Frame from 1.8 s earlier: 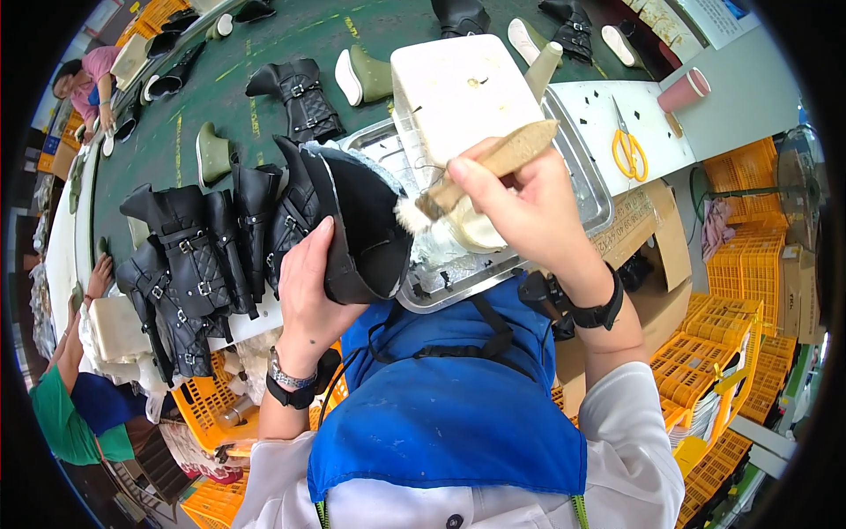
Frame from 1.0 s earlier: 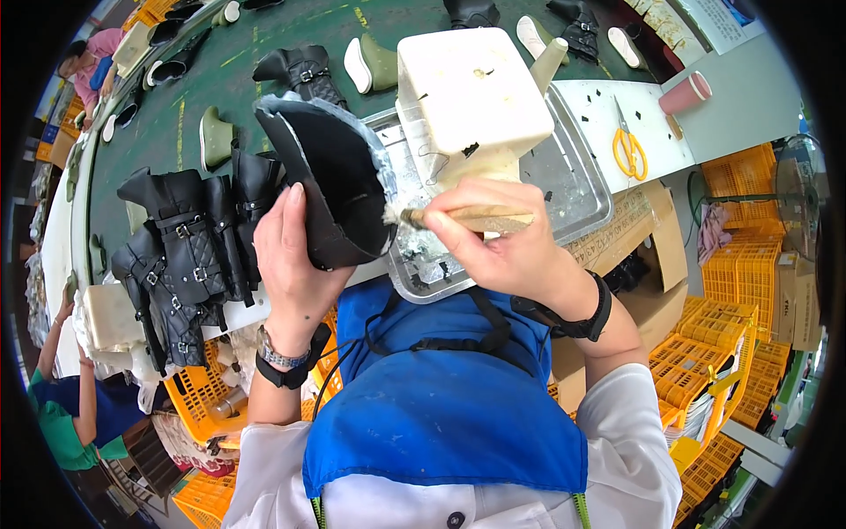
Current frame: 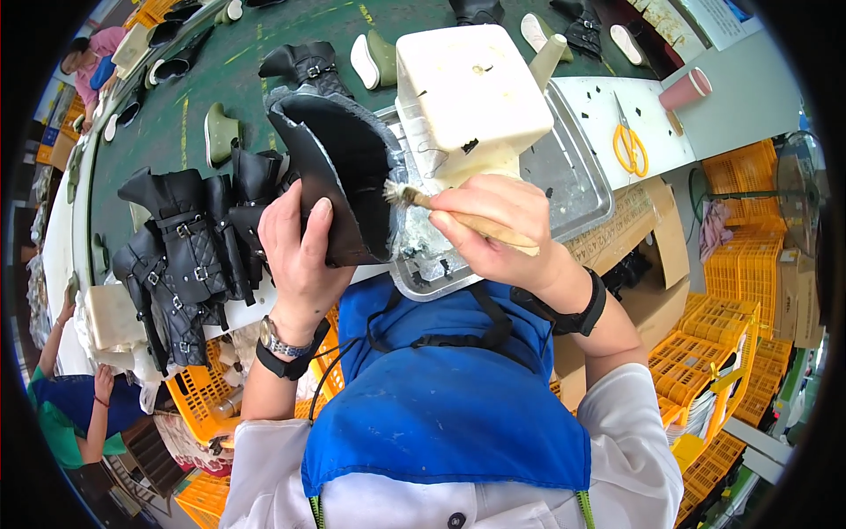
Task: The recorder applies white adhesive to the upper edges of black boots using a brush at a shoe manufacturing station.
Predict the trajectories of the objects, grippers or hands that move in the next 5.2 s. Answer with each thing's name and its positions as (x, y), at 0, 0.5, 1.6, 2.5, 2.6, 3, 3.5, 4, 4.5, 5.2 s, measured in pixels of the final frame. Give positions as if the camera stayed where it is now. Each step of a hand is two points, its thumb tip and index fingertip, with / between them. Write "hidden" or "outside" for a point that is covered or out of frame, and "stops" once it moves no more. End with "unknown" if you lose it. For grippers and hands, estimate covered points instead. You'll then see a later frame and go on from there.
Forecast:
wooden-handled glue brush: (463, 217) (571, 158) (522, 189) (542, 132) (525, 150) (492, 179) (474, 177) (538, 175) (562, 155) (463, 162)
black buckled boot upper: (333, 183) (304, 158) (326, 233) (389, 271) (403, 278) (400, 286) (395, 281) (390, 277) (246, 143) (306, 111)
left hand: (345, 233)/(316, 193) (351, 234)/(270, 160) (288, 245)/(346, 201) (326, 290)/(395, 255) (340, 290)/(405, 257) (343, 289)/(407, 260) unknown
right hand: (435, 214)/(440, 203) (556, 159)/(550, 156) (514, 192)/(515, 192) (551, 116)/(529, 125) (496, 154)/(483, 150) (458, 200)/(477, 194) (432, 204)/(455, 197) (509, 188)/(509, 187) (578, 135)/(553, 141) (437, 163)/(439, 147)

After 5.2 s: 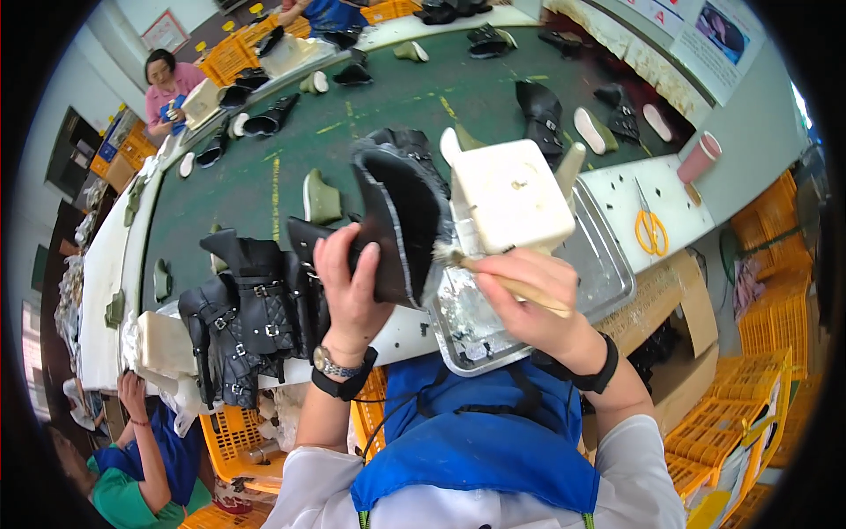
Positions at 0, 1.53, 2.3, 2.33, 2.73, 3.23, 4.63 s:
wooden-handled glue brush: (502, 279) (555, 239) (693, 287) (691, 284) (657, 249) (662, 276) (625, 267)
black buckled boot upper: (390, 227) (449, 186) (271, 155) (270, 159) (256, 201) (280, 199) (280, 199)
black buckled boot upper: (332, 273) (332, 273) (332, 273) (332, 273) (332, 273) hidden (352, 270)
left hand: (389, 270)/(370, 244) (477, 289)/(473, 251) (287, 171)/(279, 168) (288, 175)/(281, 172) (255, 198)/(250, 213) (340, 256)/(306, 205) (357, 292)/(331, 276)
right hand: (485, 279)/(487, 269) (507, 263)/(535, 260) (671, 285)/(681, 283) (670, 285)/(680, 283) (637, 255)/(645, 251) (636, 285)/(650, 284) (604, 275)/(610, 270)

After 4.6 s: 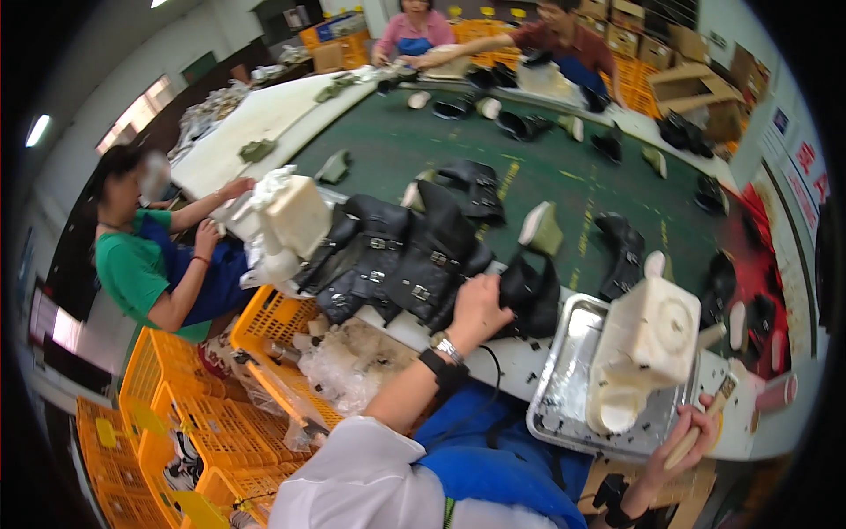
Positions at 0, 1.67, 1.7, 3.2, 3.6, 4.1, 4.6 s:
wooden-handled glue brush: (702, 421) (680, 342) (679, 346) (692, 369) (703, 423) (633, 411) (686, 406)
black buckled boot upper: (518, 288) (570, 371) (566, 381) (562, 382) (532, 293) (531, 368) (544, 415)
left hand: (507, 307)/(498, 280) (534, 409)/(577, 331) (523, 422)/(577, 343) (512, 420)/(568, 335) (498, 344)/(516, 328) (493, 381)/(539, 364) (507, 410)/(539, 410)
right hand: (687, 418)/(693, 416) (628, 354)/(659, 351) (632, 355)/(663, 351) (666, 370)/(677, 362) (708, 417)/(703, 404) (623, 412)/(626, 412) (678, 398)/(670, 397)

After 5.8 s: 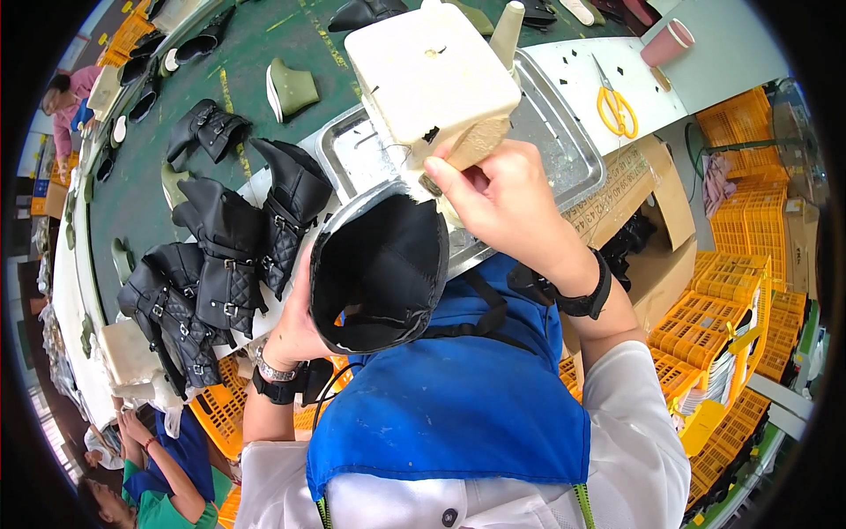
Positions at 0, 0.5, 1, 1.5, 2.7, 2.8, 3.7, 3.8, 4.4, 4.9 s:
wooden-handled glue brush: (463, 155) (476, 157) (457, 135) (438, 158) (407, 180) (400, 183) (426, 192) (455, 179) (531, 120) (566, 73)
black buckled boot upper: (378, 271) (367, 260) (373, 269) (324, 213) (290, 177) (280, 178) (307, 195) (310, 188) (264, 241) (287, 281)
left hand: (374, 345)/(332, 236) (369, 320)/(318, 246) (374, 343)/(319, 252) (342, 267)/(292, 228) (310, 225)/(281, 205) (295, 232)/(288, 212) (331, 243)/(313, 200) (336, 246)/(313, 199) (270, 297)/(235, 195) (219, 289)/(321, 251)
right hand: (434, 167)/(447, 172) (451, 156)/(448, 160) (426, 145)/(430, 145) (410, 167)/(414, 163) (379, 196)/(386, 201) (381, 189)/(387, 193) (402, 193)/(400, 187) (421, 178)/(420, 167) (528, 114)/(520, 103) (558, 56)/(541, 60)

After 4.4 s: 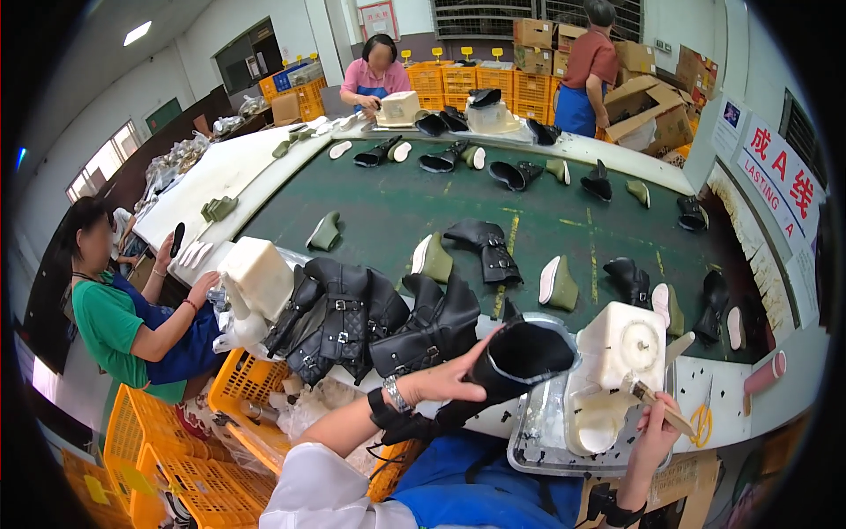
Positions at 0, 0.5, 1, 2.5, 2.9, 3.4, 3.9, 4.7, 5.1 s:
wooden-handled glue brush: (657, 406) (689, 388) (603, 384) (668, 395) (596, 415) (627, 396) (567, 403) (664, 386) (719, 440)
black buckled boot upper: (502, 370) (491, 400) (500, 443) (519, 344) (537, 335) (541, 320) (516, 327) (519, 250) (408, 189)
left hand: (488, 400)/(498, 328) (475, 370)/(512, 401) (485, 396)/(506, 424) (489, 396)/(503, 341) (505, 347)/(520, 335) (516, 356)/(526, 313) (519, 319)/(511, 300) (508, 318)/(511, 304) (401, 222)/(404, 211)
right hand: (658, 402)/(658, 394) (691, 378)/(683, 376) (582, 386)/(579, 382) (681, 383)/(665, 384) (592, 408)/(582, 406) (618, 385)/(627, 374) (529, 414)/(556, 406) (636, 391)/(651, 388) (706, 435)/(714, 435)

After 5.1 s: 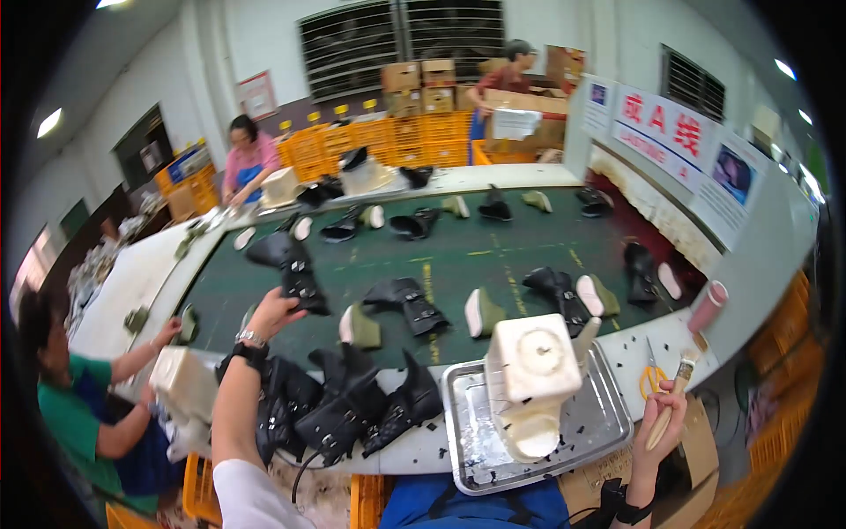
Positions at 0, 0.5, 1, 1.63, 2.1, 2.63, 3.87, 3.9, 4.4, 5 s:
wooden-handled glue brush: (670, 402) (677, 410) (671, 400) (658, 393) (652, 397) (574, 377) (527, 391) (528, 392) (608, 374) (569, 428)
black buckled boot upper: (293, 268) (299, 280) (309, 308) (320, 311) stops
black buckled boot upper: (344, 410) (344, 410) (344, 410) (344, 410) (350, 396) (462, 429) (458, 432) (457, 432) (432, 411) (419, 410)
left hand: (296, 301)/(297, 290) (291, 309)/(296, 299) (296, 316)/(281, 307) (366, 405)/(339, 362) (378, 417)/(346, 376) (454, 481)/(429, 413) (458, 476)/(432, 402) (456, 476)/(431, 404) (418, 459)/(405, 401) (395, 456)/(396, 426)
right hand: (653, 404)/(662, 401) (663, 410)/(666, 408) (658, 400)/(660, 397) (641, 394)/(645, 389) (639, 398)/(644, 395) (564, 383)/(567, 373) (512, 383)/(506, 375) (513, 381)/(506, 376) (607, 379)/(603, 359) (558, 432)/(560, 429)

